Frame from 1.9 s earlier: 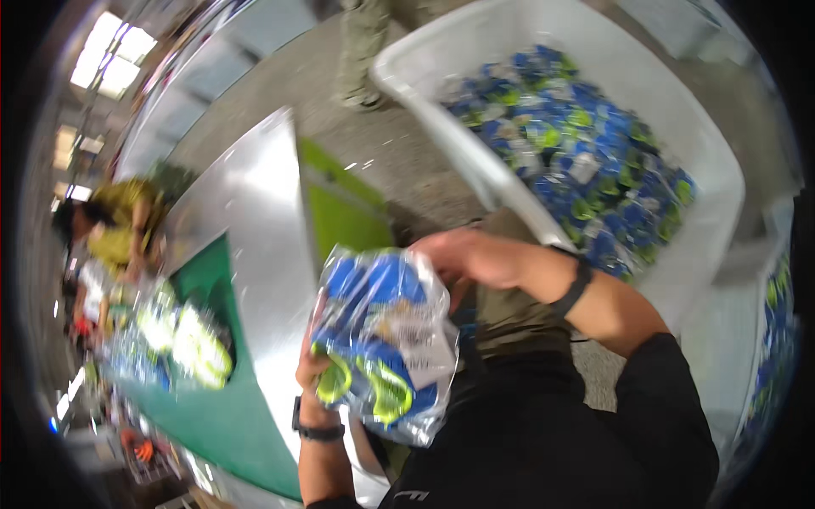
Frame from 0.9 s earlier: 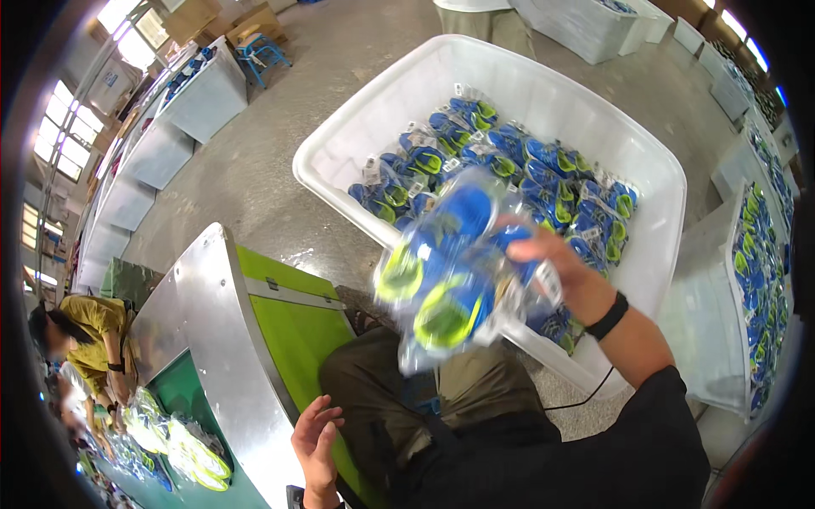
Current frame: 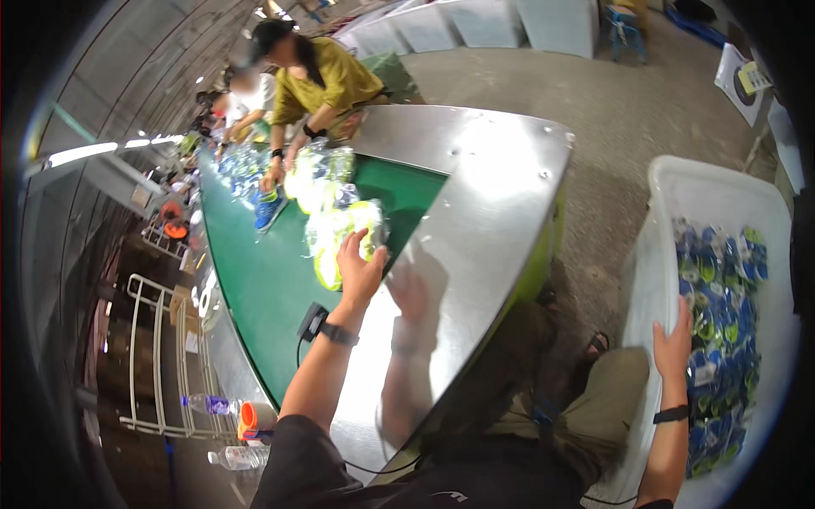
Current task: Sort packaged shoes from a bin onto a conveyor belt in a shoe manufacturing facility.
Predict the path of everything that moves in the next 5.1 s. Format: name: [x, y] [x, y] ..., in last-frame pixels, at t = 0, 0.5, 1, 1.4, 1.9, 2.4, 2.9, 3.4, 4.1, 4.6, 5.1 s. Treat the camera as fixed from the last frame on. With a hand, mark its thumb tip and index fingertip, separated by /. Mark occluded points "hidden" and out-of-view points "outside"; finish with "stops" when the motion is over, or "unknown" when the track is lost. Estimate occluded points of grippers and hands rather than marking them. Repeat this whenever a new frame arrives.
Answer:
bagged pair of blue and green shoes: [346, 237] [356, 254] [392, 304] [406, 295] [459, 362] [585, 388] [738, 249] stops
bagged pair of blue and green shoes: hidden [373, 237] [373, 237] [373, 237] [373, 237] [373, 237] [373, 237] [373, 237] [361, 260] [445, 319] [508, 345]
left hand: [381, 251]/[365, 232] [346, 264]/[326, 264] [344, 320]/[339, 308] [377, 303]/[379, 289] [426, 343]/[434, 326] [505, 379]/[514, 348] [417, 325]/[424, 315] [359, 253]/[345, 241] [359, 287]/[343, 279] [388, 324]/[382, 293] [445, 330]/[464, 319]
right hand: [661, 326]/[682, 296] [661, 322]/[682, 291] [664, 318]/[682, 289] [663, 320]/[682, 290] [638, 332]/[649, 314] [617, 399]/[615, 365] [744, 280]/[746, 289] [660, 309]/[677, 280] [656, 308]/[673, 277] [654, 304]/[672, 275] [655, 304]/[666, 287]

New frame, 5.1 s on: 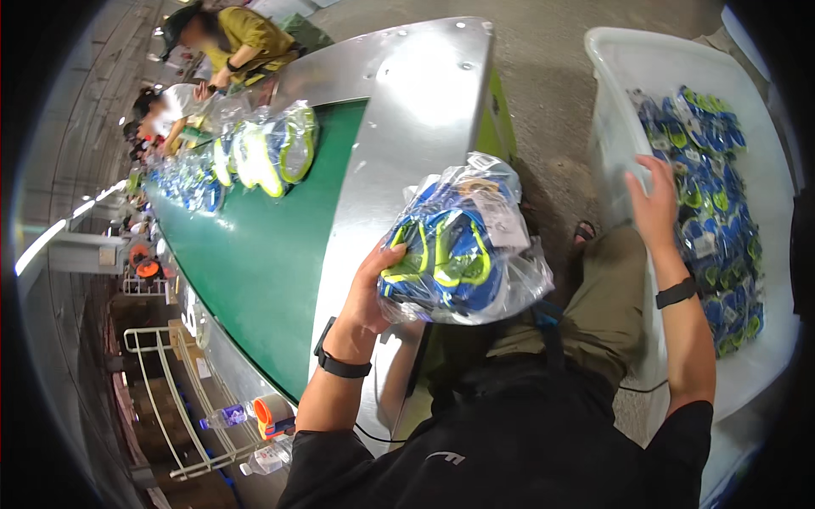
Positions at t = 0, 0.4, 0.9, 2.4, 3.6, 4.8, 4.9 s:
bagged pair of blue and green shoes: [465, 242] [552, 323] [686, 107] [680, 114] stops
bagged pair of blue and green shoes: [284, 149] [284, 149] [284, 149] [304, 155] [463, 241] [638, 114] [636, 111]
left hand: [400, 250]/[420, 233] [487, 304]/[503, 265] [411, 243]/[425, 232] [305, 179]/[281, 190] [403, 243]/[422, 211] [415, 188]/[414, 190] [417, 188]/[416, 190]
right hand: [632, 175]/[639, 155] [560, 275]/[546, 272] [729, 135]/[713, 132] [633, 179]/[650, 146] [622, 178]/[623, 167] [660, 131]/[663, 141] [661, 130]/[675, 132]

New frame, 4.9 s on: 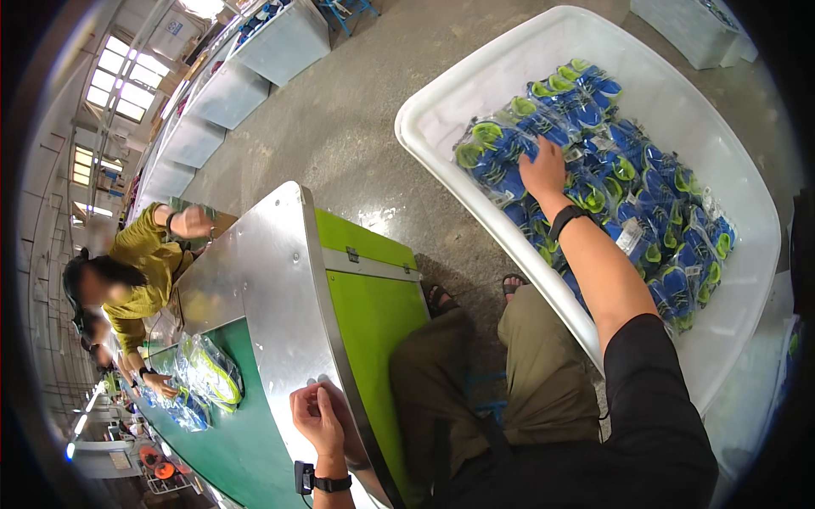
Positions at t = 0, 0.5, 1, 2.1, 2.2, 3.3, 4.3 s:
bagged pair of blue and green shoes: [211, 370] [211, 370] [211, 370] [211, 370] [211, 370] [286, 395] [443, 445]
left hand: [320, 389]/[321, 389] [322, 384]/[321, 384] [316, 375]/[315, 375] [304, 355]/[306, 346] [297, 350]/[299, 341] [277, 427]/[253, 423] [383, 456]/[395, 402]
right hand: [528, 157]/[544, 145] [474, 159]/[484, 135] [454, 322]/[456, 327] [485, 298]/[481, 297] [507, 298]/[502, 298] [484, 334]/[481, 337] [469, 420]/[457, 393]

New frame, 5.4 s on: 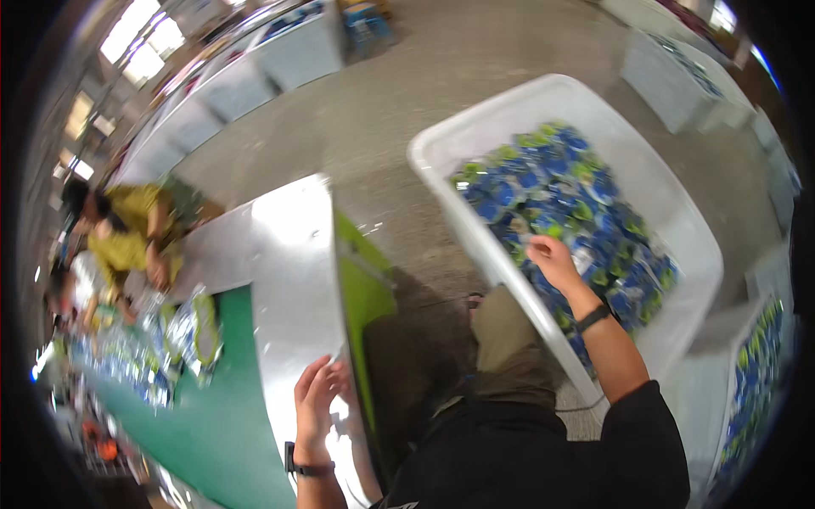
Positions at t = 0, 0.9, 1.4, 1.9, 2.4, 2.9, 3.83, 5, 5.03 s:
bagged pair of blue and green shoes: [195, 331] [212, 324] [244, 335] [256, 328] [361, 354] [394, 367] [409, 358] [589, 199] [589, 199]
left hand: [321, 370]/[329, 358] [244, 323]/[216, 321] [231, 347]/[242, 332] [232, 361]/[244, 338] [298, 378]/[323, 354] [347, 387]/[374, 365] [349, 379]/[384, 357] [327, 365]/[354, 354] [324, 365]/[350, 354]
right hand: [528, 251]/[529, 241] [512, 270]/[519, 242] [512, 268]/[519, 240] [509, 268]/[515, 241] [462, 310]/[455, 299] [442, 355]/[436, 333] [471, 346]/[451, 326] [608, 231]/[607, 235] [599, 235]/[598, 238]

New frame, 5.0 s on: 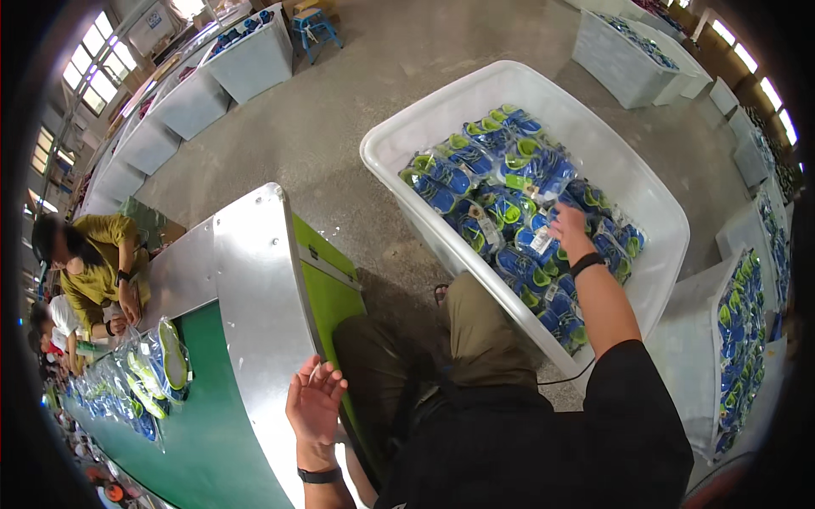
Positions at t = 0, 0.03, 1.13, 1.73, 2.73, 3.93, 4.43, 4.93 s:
bagged pair of blue and green shoes: [167, 356] [167, 356] [186, 344] [221, 337] [322, 350] [426, 371] [513, 202] hidden
left hand: [292, 374]/[316, 359] [290, 375]/[313, 360] [192, 355]/[172, 360] [218, 353]/[220, 348] [280, 400]/[291, 367] [384, 345]/[413, 346] [283, 359]/[308, 349] [241, 366]/[249, 355]
right hand: [556, 203]/[556, 207] [547, 208]/[547, 211] [464, 254]/[464, 226] [461, 252]/[463, 224] [367, 325]/[358, 297] [466, 343]/[440, 318] [544, 219]/[539, 215] [494, 250]/[495, 240]

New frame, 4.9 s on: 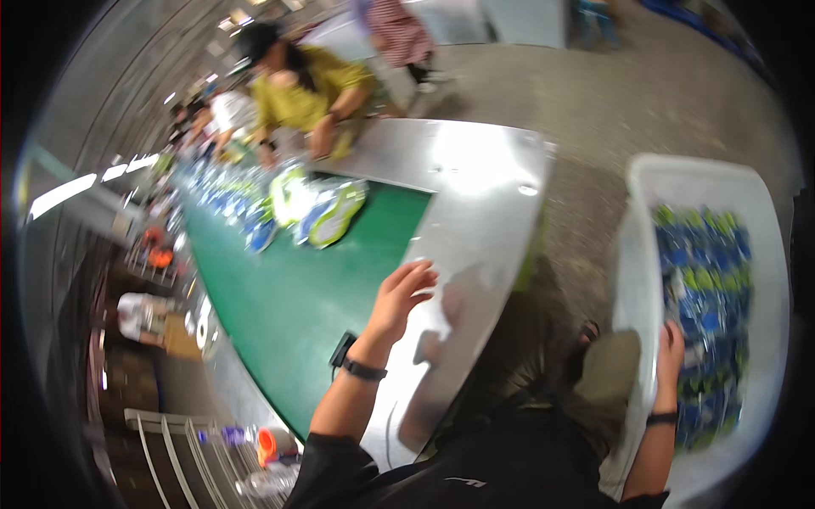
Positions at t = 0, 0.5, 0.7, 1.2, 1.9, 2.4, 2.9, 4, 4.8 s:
bagged pair of blue and green shoes: [329, 211] [322, 216] [319, 217] [347, 248] [431, 281] [586, 426] [697, 320] hidden hidden
bagged pair of blue and green shoes: hidden [296, 201] [296, 201] [296, 201] [296, 201] [296, 201] [296, 201] [296, 201] [328, 207]
left hand: [413, 269]/[424, 264] [343, 222]/[317, 215] [352, 233]/[325, 222] [342, 257]/[357, 252] [375, 273]/[409, 256] [536, 371]/[547, 385] [471, 300]/[481, 297] [434, 292]/[439, 286] [345, 211]/[319, 212]
right hand: [661, 330]/[666, 321] [660, 324]/[667, 315] [659, 323]/[665, 321] [659, 323]/[666, 314] [648, 322]/[655, 307] [595, 366]/[583, 351] [719, 344]/[714, 338] [641, 301]/[655, 285] [643, 310]/[661, 290]

